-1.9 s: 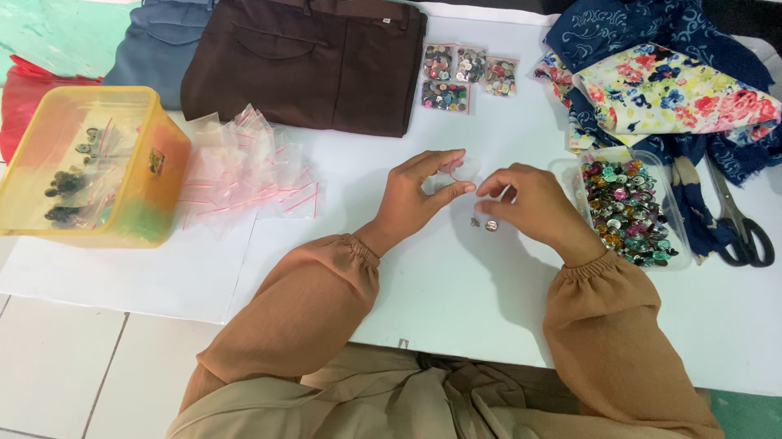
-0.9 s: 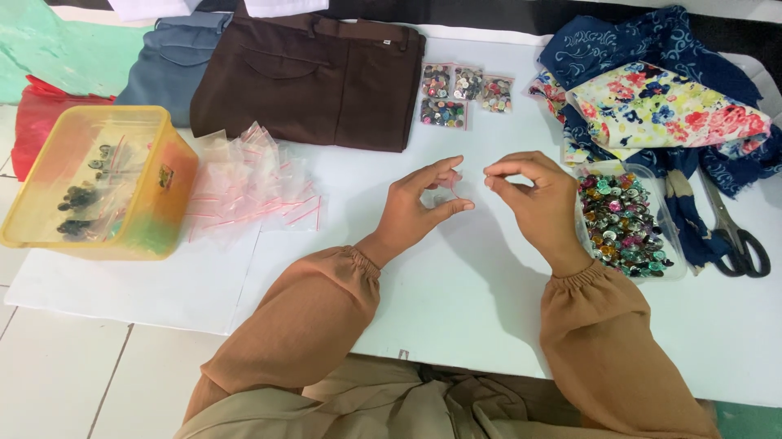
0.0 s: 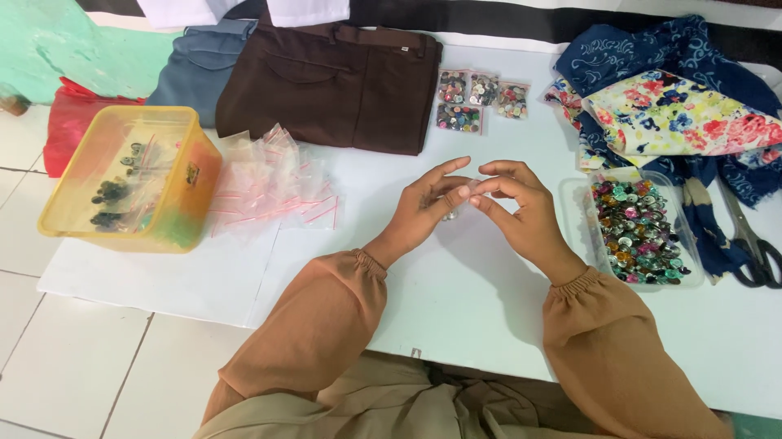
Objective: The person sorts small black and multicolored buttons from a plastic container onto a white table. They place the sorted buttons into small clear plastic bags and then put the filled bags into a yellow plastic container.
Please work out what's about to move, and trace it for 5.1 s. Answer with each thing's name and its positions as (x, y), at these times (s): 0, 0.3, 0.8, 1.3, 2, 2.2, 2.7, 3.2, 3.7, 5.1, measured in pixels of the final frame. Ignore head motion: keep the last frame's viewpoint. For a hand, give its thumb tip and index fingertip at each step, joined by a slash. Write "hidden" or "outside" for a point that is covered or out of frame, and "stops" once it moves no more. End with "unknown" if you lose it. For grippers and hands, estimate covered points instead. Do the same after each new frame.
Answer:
small clear zip bag: (458, 200) (460, 204) (399, 213) (246, 223) (130, 172) (140, 171) hidden hidden hidden hidden
left hand: (468, 190)/(469, 160) (452, 216)/(457, 192) (410, 231)/(406, 216) (255, 243)/(244, 234) (89, 178)/(104, 184) (109, 190)/(116, 183) (162, 159)/(186, 155) (490, 229)/(489, 232) (592, 232)/(601, 220) (599, 216)/(604, 216)
right hand: (473, 198)/(472, 191) (467, 193)/(472, 183) (397, 192)/(403, 164) (254, 215)/(256, 209) (155, 154)/(149, 172) (180, 157)/(167, 175) (273, 181)/(255, 192) (571, 216)/(565, 205) (640, 227)/(636, 212) (623, 219)/(624, 214)

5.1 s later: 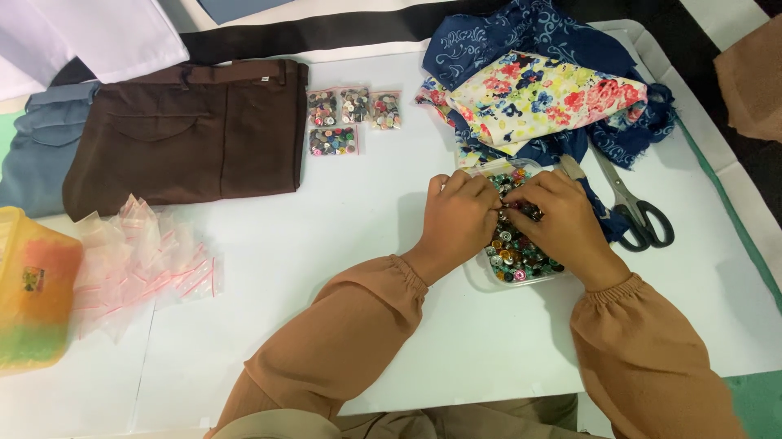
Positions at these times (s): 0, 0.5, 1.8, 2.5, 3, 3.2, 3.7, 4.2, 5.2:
dark round button: hidden hidden hidden hidden (509, 200) (503, 190) (415, 204) (356, 224) (360, 226)
pale shiny button: hidden hidden hidden hidden hidden (515, 188) (424, 220) (365, 221) (367, 219)
left hand: (488, 207)/(492, 207) (486, 206)/(499, 194) (496, 235)/(500, 220) (503, 242)/(509, 230) (499, 206)/(508, 199) (492, 197)/(503, 185) (407, 205)/(415, 202) (348, 225)/(355, 214) (487, 204)/(496, 201)
right hand: (509, 206)/(508, 201) (504, 204)/(503, 199) (522, 194)/(525, 187) (520, 195)/(522, 187) (525, 188)/(519, 182) (522, 187)/(516, 182) (431, 219)/(426, 219) (373, 220)/(372, 222) (517, 207)/(513, 196)

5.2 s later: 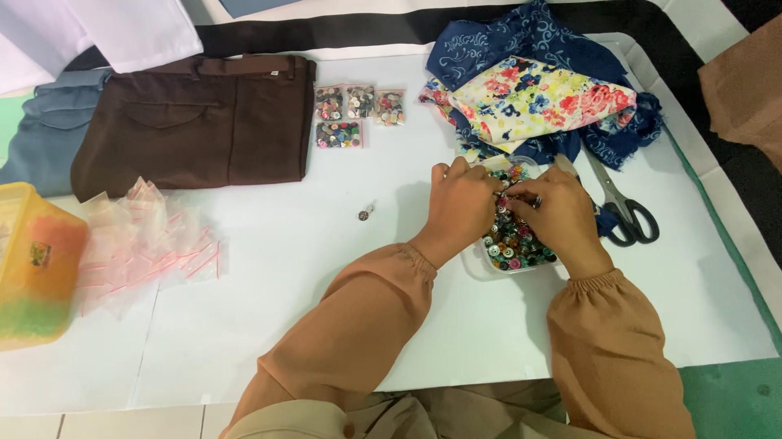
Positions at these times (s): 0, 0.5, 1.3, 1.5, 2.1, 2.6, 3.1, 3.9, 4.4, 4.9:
dark metallic button: hidden hidden hidden hidden hidden hidden hidden hidden (514, 172) (375, 219)
small metallic button: hidden hidden hidden hidden hidden hidden hidden (516, 209) (385, 195) (365, 218)
left hand: (487, 197)/(495, 194) (496, 196)/(508, 188) (498, 200)/(503, 190) (504, 198)/(509, 185) (510, 218)/(514, 206) (488, 224)/(493, 224) (516, 230)/(517, 222) (515, 213)/(516, 210) (379, 201)/(384, 189) (359, 226)/(363, 217)
right hand: (515, 200)/(511, 189) (527, 191)/(528, 188) (531, 183)/(533, 179) (530, 183)/(533, 178) (531, 183)/(532, 178) (530, 183)/(531, 178) (532, 183)/(532, 179) (531, 184)/(531, 180) (522, 174)/(518, 171) (385, 222)/(381, 219)

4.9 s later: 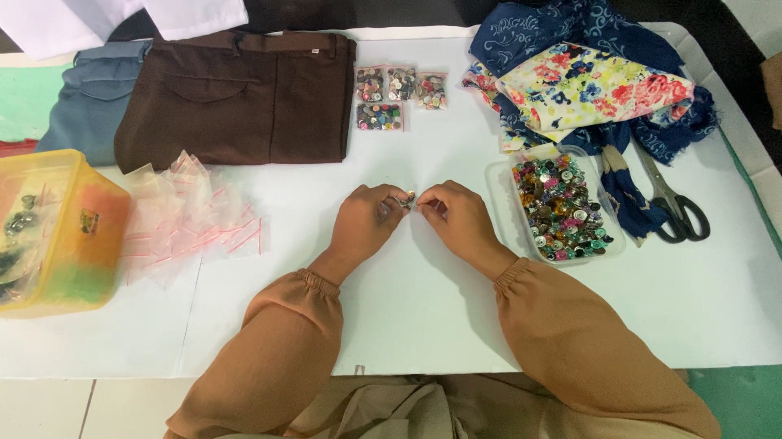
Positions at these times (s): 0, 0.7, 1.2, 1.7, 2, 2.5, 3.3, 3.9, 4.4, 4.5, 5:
dark round button: hidden hidden hidden hidden hidden hidden (561, 196) (492, 214) (403, 208) (403, 214) (401, 217)
left hand: (400, 211)/(405, 201) (422, 207)/(431, 198) (513, 187)/(515, 183) (518, 193)/(521, 188) (532, 198)/(535, 193) (545, 187)/(543, 175) (555, 199)/(560, 190) (486, 214)/(493, 209) (393, 212)/(399, 206) (399, 216)/(401, 213) (395, 221)/(398, 216)
right hand: (425, 208)/(422, 205) (496, 181)/(496, 171) (548, 177)/(550, 170) (550, 179)/(551, 178) (554, 173)/(556, 170) (557, 170)/(557, 169) (570, 230)/(560, 218) (542, 247)/(536, 235) (538, 241)/(541, 236) (539, 233)/(542, 232) (422, 218)/(425, 217)

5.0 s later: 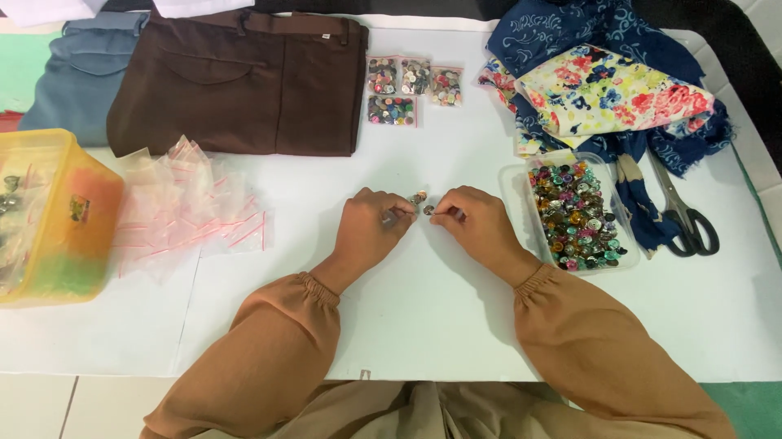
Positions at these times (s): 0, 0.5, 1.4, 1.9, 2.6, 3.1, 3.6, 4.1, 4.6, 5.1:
shiny silver button: hidden hidden hidden hidden (590, 205) (523, 203) (432, 218) stops
left hand: (407, 218)/(412, 213) (405, 211)/(412, 199) (547, 204)/(560, 194) (548, 194)/(559, 198) (585, 209)/(588, 196) (517, 209)/(521, 201) (409, 234)/(412, 230) (397, 218)/(395, 206) (199, 250)/(192, 236) (159, 267)/(140, 253)
right hand: (435, 217)/(438, 215) (477, 202)/(469, 199) (587, 210)/(579, 200) (595, 229)/(581, 218) (595, 201)/(588, 199) (526, 208)/(525, 199) (439, 217)/(441, 215) (439, 213)/(444, 210) (254, 296)/(252, 300) (170, 224)/(147, 205)

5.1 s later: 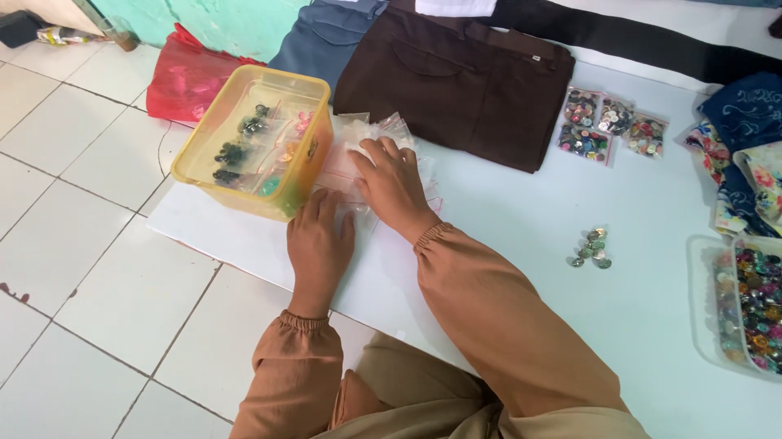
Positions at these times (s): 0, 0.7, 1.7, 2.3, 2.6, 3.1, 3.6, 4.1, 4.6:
small clear zip bag: (370, 159) (434, 181) (581, 196) (586, 207) (578, 200) stops
left hand: (346, 214)/(338, 197) (429, 225)/(407, 224) (586, 189)/(578, 199) (605, 224)/(613, 184) (600, 215)/(599, 179) (603, 217)/(592, 179) (605, 222)/(596, 176) stops
right hand: (361, 181)/(354, 160) (465, 173)/(460, 159) (599, 196)/(598, 191) (595, 213)/(598, 205) (630, 195)/(621, 193) (592, 232)/(586, 230) (624, 193)/(623, 181) (634, 195)/(625, 191) (603, 247)/(588, 241)

